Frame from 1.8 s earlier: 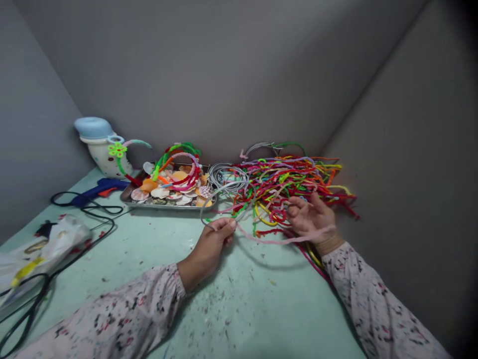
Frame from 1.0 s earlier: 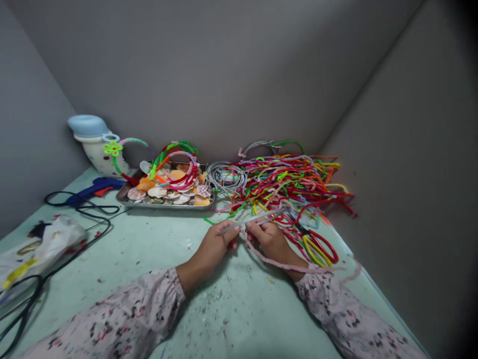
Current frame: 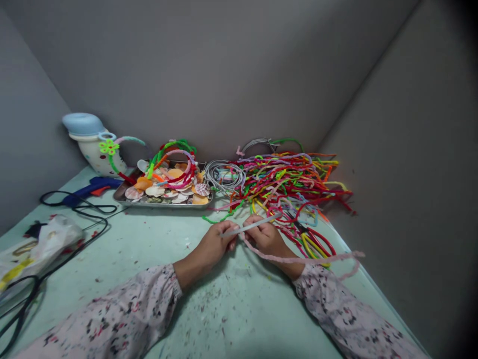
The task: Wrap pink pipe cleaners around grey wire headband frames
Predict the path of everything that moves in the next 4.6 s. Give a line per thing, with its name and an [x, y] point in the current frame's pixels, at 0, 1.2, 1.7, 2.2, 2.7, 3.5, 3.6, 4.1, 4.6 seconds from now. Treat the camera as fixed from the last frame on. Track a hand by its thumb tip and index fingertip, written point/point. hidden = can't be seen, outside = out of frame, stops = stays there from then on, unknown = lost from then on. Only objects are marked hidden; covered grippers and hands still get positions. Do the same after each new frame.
grey wire headband frame: [252, 225] [255, 227] [253, 225] [254, 226] [248, 223] [251, 232] [252, 234] [253, 244] [253, 243]
pink pipe cleaner: [299, 260] [297, 243] [292, 228] [296, 245] [292, 236] [289, 218] [290, 218] [295, 227] [283, 224]
left hand: [244, 227]/[237, 241] [244, 229]/[239, 241] [243, 227]/[237, 243] [242, 228]/[241, 237] [239, 230]/[237, 227] stops

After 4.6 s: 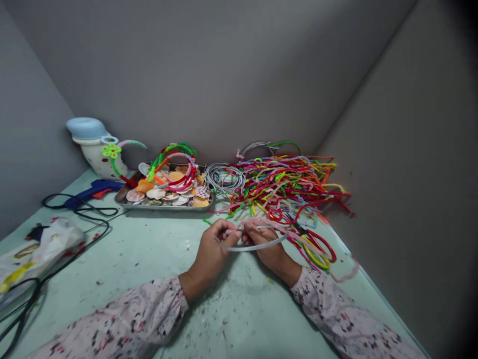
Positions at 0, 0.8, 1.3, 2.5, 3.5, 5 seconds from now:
grey wire headband frame: [252, 247] [251, 245] [248, 235] [252, 266] [247, 284] [245, 298]
pink pipe cleaner: [282, 228] [265, 217] [268, 218] [265, 205] stops
right hand: [245, 222]/[245, 241] [246, 223]/[245, 239] [245, 229]/[239, 220] [247, 227]/[246, 236] [245, 233]/[240, 237] [244, 235]/[238, 238]

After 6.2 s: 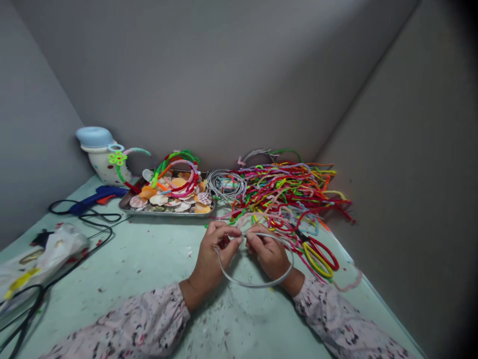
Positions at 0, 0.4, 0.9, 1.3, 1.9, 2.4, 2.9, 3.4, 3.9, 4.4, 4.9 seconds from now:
grey wire headband frame: [255, 285] [256, 288] [256, 296] [256, 296] [256, 298] [254, 297] [254, 296] [254, 299] [255, 307] [255, 296] [257, 301]

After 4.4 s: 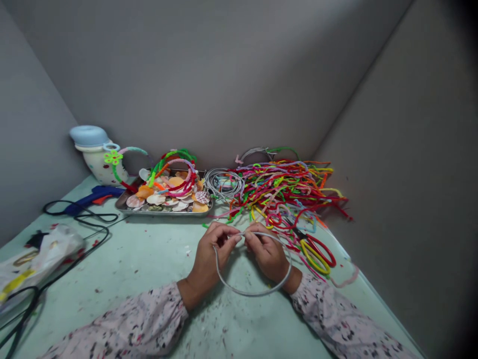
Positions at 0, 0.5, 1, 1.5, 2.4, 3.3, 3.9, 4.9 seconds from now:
grey wire headband frame: [253, 294] [255, 300] [255, 281] [253, 270] [251, 267] [242, 210] [246, 223] [249, 239]
pink pipe cleaner: [265, 222] [265, 224] [266, 226] [263, 236] [252, 258] [267, 248] [270, 280] [264, 273]
left hand: [239, 235]/[239, 235] [239, 235]/[239, 239] [237, 234]/[238, 238] [236, 234]/[239, 242] [238, 234]/[239, 245] [231, 226]/[228, 239] [241, 236]/[236, 245] [241, 237]/[236, 247]
right hand: [248, 234]/[246, 244] [248, 235]/[245, 245] [249, 231]/[246, 240] [246, 232]/[246, 243] [245, 233]/[244, 243] [267, 211]/[260, 212] [247, 233]/[249, 248] [246, 232]/[247, 246]

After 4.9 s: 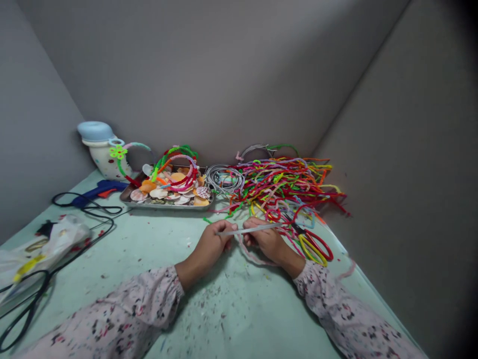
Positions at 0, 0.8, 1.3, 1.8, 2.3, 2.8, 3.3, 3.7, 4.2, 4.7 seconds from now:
grey wire headband frame: [248, 230] [248, 227] [247, 221] [245, 222] [247, 225] [248, 229] [250, 239] [249, 248] [248, 233] [248, 234]
pink pipe cleaner: [261, 262] [262, 263] [264, 264] [267, 259] [268, 262] [269, 257] [275, 250] [274, 239] [273, 232] [273, 232]
left hand: [240, 228]/[235, 238] [238, 234]/[238, 226] [238, 233]/[237, 231] [240, 234]/[237, 231] [238, 232]/[237, 231] [241, 234]/[237, 233] [245, 237]/[237, 232] [243, 234]/[236, 234] [243, 234]/[238, 232] [241, 232]/[236, 235]
right hand: [245, 223]/[246, 237] [245, 223]/[244, 235] [245, 223]/[241, 234] [246, 223]/[244, 235] [245, 223]/[245, 239] [244, 236]/[246, 243] [245, 226]/[248, 243] [245, 230]/[246, 242] [246, 226]/[243, 241] [242, 226]/[241, 236]

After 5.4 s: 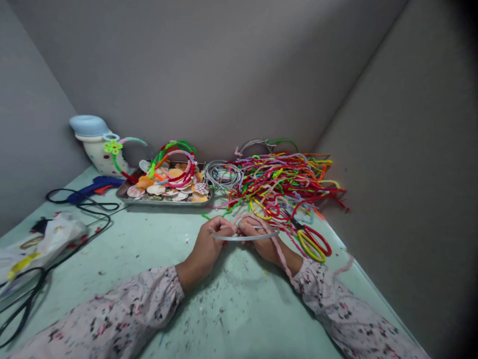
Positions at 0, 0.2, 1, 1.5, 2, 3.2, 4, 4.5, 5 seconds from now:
grey wire headband frame: [245, 238] [245, 231] [237, 212] [237, 215] [236, 204] [239, 247] [241, 245] [248, 231] [249, 232]
pink pipe cleaner: [269, 228] [268, 225] [264, 211] [263, 209] [263, 211] [265, 220] [265, 219] [267, 210] [268, 212]
left hand: [237, 226]/[234, 234] [238, 226]/[235, 232] [235, 224]/[230, 235] [236, 224]/[232, 233] [237, 224]/[233, 231] [235, 223]/[231, 233] [235, 223]/[230, 236] [236, 221]/[234, 218] [237, 224]/[237, 220]
right hand: [240, 223]/[241, 238] [240, 220]/[241, 234] [241, 225]/[238, 216] [244, 224]/[241, 206] [259, 220]/[248, 201] [243, 227]/[242, 239] [243, 225]/[242, 240] [248, 217]/[245, 231] [246, 219]/[243, 233]

